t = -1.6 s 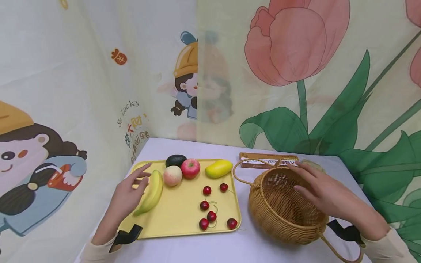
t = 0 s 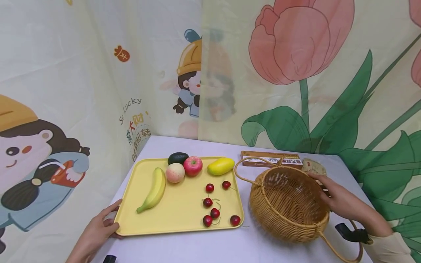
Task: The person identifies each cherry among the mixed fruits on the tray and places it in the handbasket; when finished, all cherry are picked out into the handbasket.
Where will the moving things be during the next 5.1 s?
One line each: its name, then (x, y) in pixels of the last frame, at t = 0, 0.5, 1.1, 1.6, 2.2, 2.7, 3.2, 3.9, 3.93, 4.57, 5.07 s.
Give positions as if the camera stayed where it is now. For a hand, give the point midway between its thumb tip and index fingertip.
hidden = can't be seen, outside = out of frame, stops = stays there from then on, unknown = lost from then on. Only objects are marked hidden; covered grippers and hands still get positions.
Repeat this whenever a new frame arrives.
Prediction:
red cherry: (215, 213) (215, 213) (215, 213) (215, 213) (215, 213) (210, 213) (213, 215) (217, 219) (217, 220) (248, 219) (281, 219)
right hand: (313, 184) (314, 187) (295, 197) (221, 231) (216, 215) (212, 214) (205, 214) (217, 223) (217, 224) (244, 246) (278, 229)

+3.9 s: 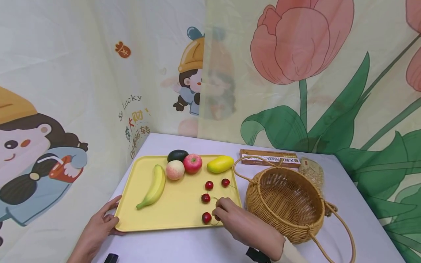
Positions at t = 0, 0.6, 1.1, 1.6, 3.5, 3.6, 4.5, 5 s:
red cherry: (217, 217) (249, 216) (280, 215) (281, 193) hidden hidden (267, 196) (267, 196)
right hand: (217, 221) (244, 242) (278, 224) (277, 198) unknown

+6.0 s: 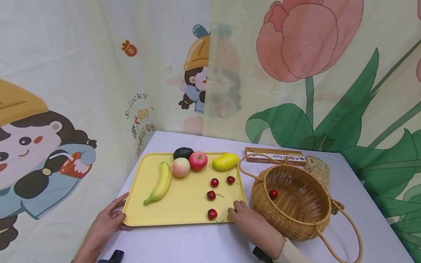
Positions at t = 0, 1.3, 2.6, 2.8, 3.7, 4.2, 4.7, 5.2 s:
red cherry: hidden hidden (275, 181) (275, 182) (268, 191) hidden hidden hidden
right hand: (234, 218) (259, 227) (273, 182) (273, 183) (268, 191) (265, 197) (263, 198) (267, 189)

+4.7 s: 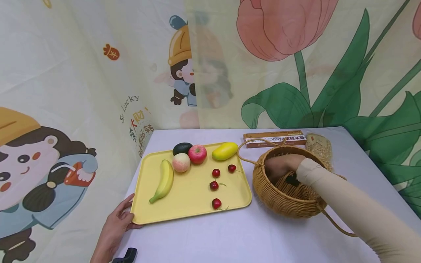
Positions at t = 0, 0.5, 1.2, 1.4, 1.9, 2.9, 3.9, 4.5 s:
right hand: (264, 181) (265, 171) (245, 182) (232, 192) (210, 203) (215, 205) (219, 206) (230, 214)

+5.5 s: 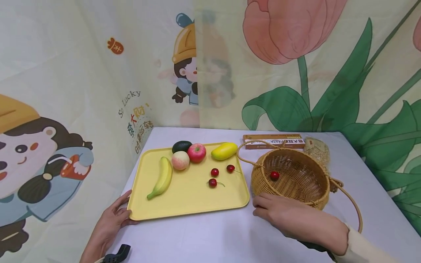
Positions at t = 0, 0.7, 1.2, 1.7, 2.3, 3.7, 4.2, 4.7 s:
red cherry: hidden hidden (281, 159) (279, 148) (276, 149) (275, 166) hidden hidden
right hand: (262, 224) (282, 191) (280, 163) (278, 150) (276, 149) (276, 173) (275, 177) (273, 173)

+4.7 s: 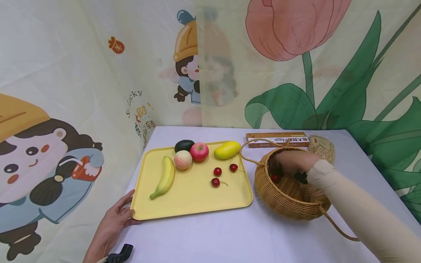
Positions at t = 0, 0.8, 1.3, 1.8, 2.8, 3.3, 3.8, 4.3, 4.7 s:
right hand: (277, 172) (267, 174) (230, 192) (211, 188) (210, 187) (210, 188) (213, 198) (219, 206) (227, 211)

